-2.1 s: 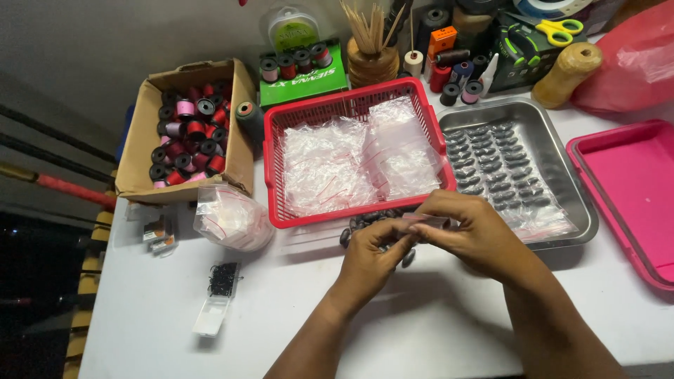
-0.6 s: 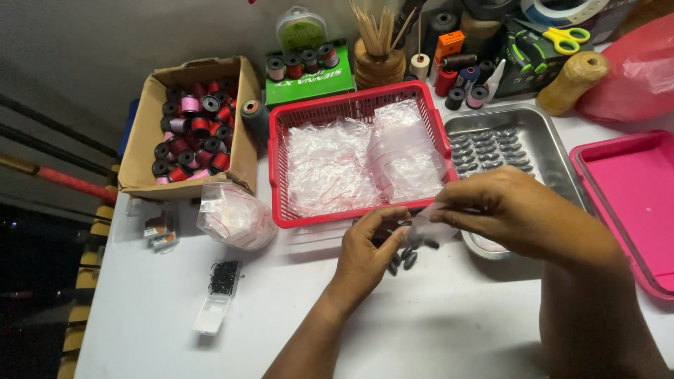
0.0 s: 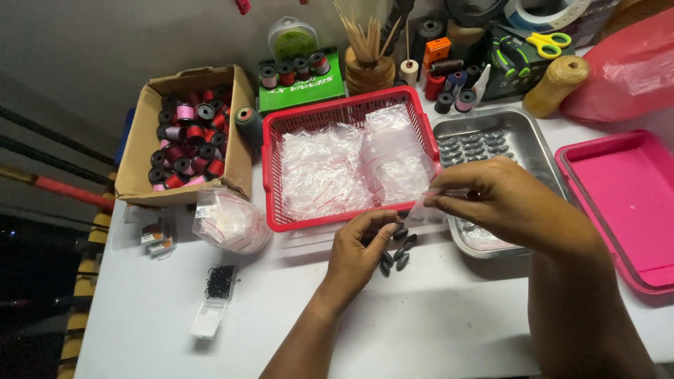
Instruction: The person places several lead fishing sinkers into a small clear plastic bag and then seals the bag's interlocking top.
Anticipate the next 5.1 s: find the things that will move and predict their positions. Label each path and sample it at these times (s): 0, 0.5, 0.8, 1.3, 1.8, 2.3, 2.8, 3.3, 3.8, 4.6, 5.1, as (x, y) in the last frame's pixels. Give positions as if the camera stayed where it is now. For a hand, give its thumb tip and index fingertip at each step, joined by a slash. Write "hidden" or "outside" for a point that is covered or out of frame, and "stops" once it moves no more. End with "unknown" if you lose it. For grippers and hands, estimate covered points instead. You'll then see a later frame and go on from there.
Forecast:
small clear zip bag filled with sinkers: (425, 210) (450, 197) (472, 211) (509, 209) (515, 212) (515, 215) (524, 202) stops
left hand: (395, 226)/(398, 218) (394, 228)/(398, 219) (394, 227)/(400, 219) (396, 227)/(400, 220) (396, 227)/(400, 220) (396, 227)/(400, 219) (397, 227)/(400, 220) (405, 234)/(408, 226) (408, 238)/(412, 226) (423, 250)/(427, 238) (452, 284)/(452, 276)
right hand: (426, 205)/(437, 212) (451, 201)/(448, 200) (473, 207)/(470, 211) (511, 210)/(515, 217) (515, 213)/(514, 219) (522, 229)/(518, 234) (500, 253)/(499, 234) (505, 266)/(502, 239) (501, 265)/(497, 238) (624, 219)/(594, 218) (477, 268)/(468, 265)

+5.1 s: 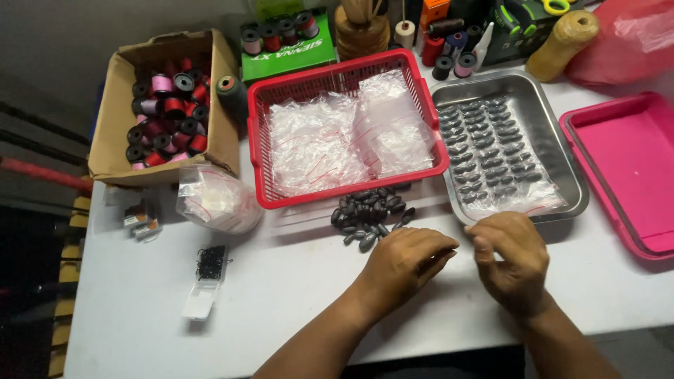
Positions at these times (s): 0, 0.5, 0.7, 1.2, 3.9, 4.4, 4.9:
small clear zip bag with red seal line: hidden hidden hidden hidden (337, 137) (344, 130) (370, 146)
left hand: (454, 255)/(454, 247) (447, 251)/(451, 246) (402, 212)/(406, 201) (283, 141)/(287, 136) (326, 146)/(316, 137) (332, 147)/(326, 142) (359, 163)/(355, 163)
right hand: (481, 238)/(470, 235) (452, 255)/(450, 238) (452, 253)/(450, 234) (445, 247)/(443, 241) unknown

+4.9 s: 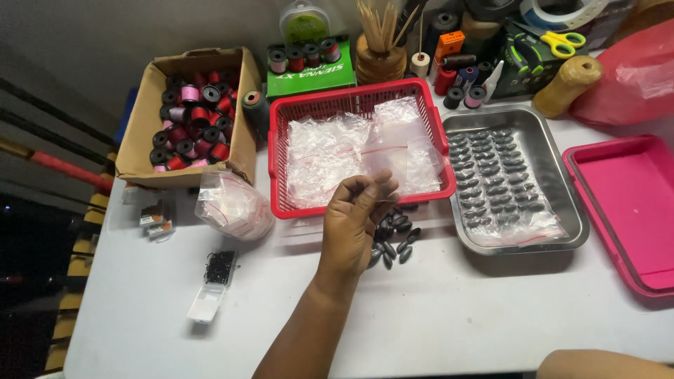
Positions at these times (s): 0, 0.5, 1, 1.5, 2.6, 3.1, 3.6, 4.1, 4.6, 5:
small clear zip bag with red seal line: (385, 168) (391, 182) (396, 181) (388, 179) (410, 209) (426, 207) (426, 212) (438, 192) (428, 211) (443, 197)
left hand: (374, 184)/(370, 183) (380, 194)/(377, 193) (366, 198)/(358, 177) (339, 220)/(341, 177) (403, 212)/(402, 210) (369, 202)/(373, 185) (354, 202)/(361, 185) stops

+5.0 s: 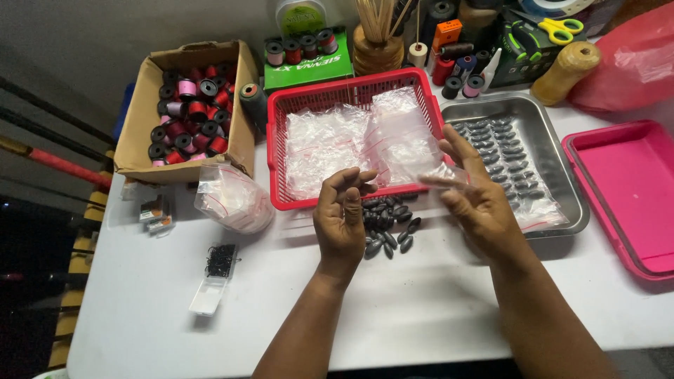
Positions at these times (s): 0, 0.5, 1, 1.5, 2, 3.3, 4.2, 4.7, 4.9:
small clear zip bag with red seal line: (444, 181) (426, 198) (432, 197) (426, 197) (416, 202) (420, 204) (415, 220) (424, 212) (420, 204)
left hand: (354, 189)/(362, 172) (354, 189)/(362, 172) (355, 189)/(363, 172) (355, 189)/(363, 172) (386, 197)/(386, 175) (380, 197)/(378, 175) (367, 216)/(367, 170) (374, 232)/(372, 180) (373, 230)/(368, 176)
right hand: (446, 185)/(424, 151) (450, 189)/(416, 198) (445, 193)/(418, 201) (437, 193)/(419, 193) (425, 202)/(409, 204) (418, 202)/(411, 192) (404, 228)/(406, 212) (426, 218)/(409, 210) (413, 216)/(405, 195)

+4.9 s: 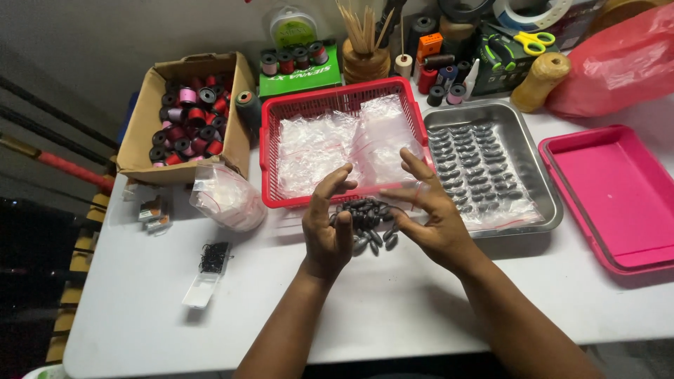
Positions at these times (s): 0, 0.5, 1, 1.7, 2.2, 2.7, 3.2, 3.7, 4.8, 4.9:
small clear zip bag with red seal line: (396, 200) (382, 189) (369, 200) (363, 201) (331, 203) (329, 204) (283, 191) (300, 199) (318, 208) (322, 209)
left hand: (347, 220)/(347, 173) (326, 221)/(327, 175) (368, 235)/(341, 179) (375, 216)/(364, 189) (308, 194)/(337, 174) (307, 189)/(332, 173) (251, 177)/(282, 161) (267, 180)/(300, 165) (286, 184)/(325, 171) (291, 185)/(331, 173)
right hand: (390, 211)/(382, 192) (370, 197)/(363, 185) (382, 203)/(365, 213) (410, 212)/(369, 204) (396, 226)/(372, 194) (377, 242)/(372, 200) (394, 202)/(386, 188) (375, 223)/(370, 215) (374, 217)/(376, 206) (380, 204)/(384, 198)

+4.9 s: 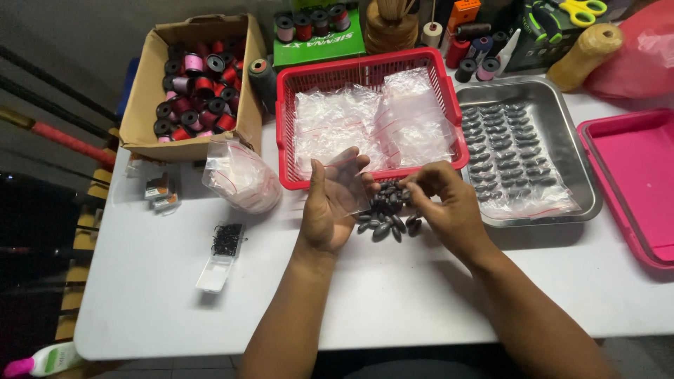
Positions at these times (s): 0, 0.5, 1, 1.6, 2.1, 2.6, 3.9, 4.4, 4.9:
small clear zip bag with red seal line: (345, 188) (376, 200) (386, 205) (398, 210) (401, 213) (401, 213) (406, 212) (421, 202) (422, 186)
oval lead fishing sinker: (404, 193) (442, 160) (443, 160) (444, 162) (423, 180) (417, 191) hidden hidden hidden
left hand: (313, 162)/(356, 150) (352, 172)/(394, 172) (365, 176)/(406, 178) (381, 178)/(420, 188) (387, 179)/(424, 193) (390, 181)/(424, 195) (391, 186)/(422, 200) (420, 211)/(430, 199) (412, 197)/(417, 184)
right hand: (409, 185)/(414, 179) (443, 163)/(439, 152) (450, 162)/(444, 151) (449, 159)/(445, 151) (430, 177)/(425, 172) (420, 188)/(416, 186) (405, 208)/(404, 199) (430, 191)/(434, 189) (439, 187)/(443, 184)

